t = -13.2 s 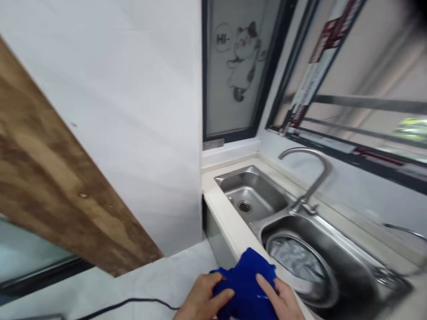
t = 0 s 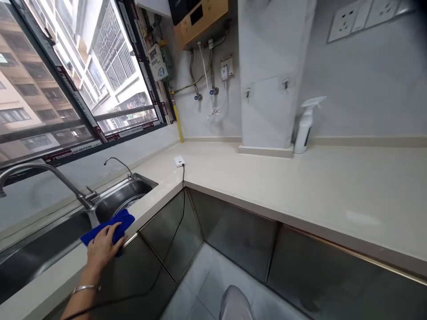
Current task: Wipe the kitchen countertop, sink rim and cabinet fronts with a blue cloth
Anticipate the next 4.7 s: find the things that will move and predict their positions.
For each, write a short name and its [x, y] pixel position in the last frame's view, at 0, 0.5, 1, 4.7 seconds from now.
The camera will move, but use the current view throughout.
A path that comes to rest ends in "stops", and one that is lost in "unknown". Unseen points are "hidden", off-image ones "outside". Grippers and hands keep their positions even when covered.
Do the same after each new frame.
blue cloth: [111, 230] [198, 239] [319, 250] [293, 186]

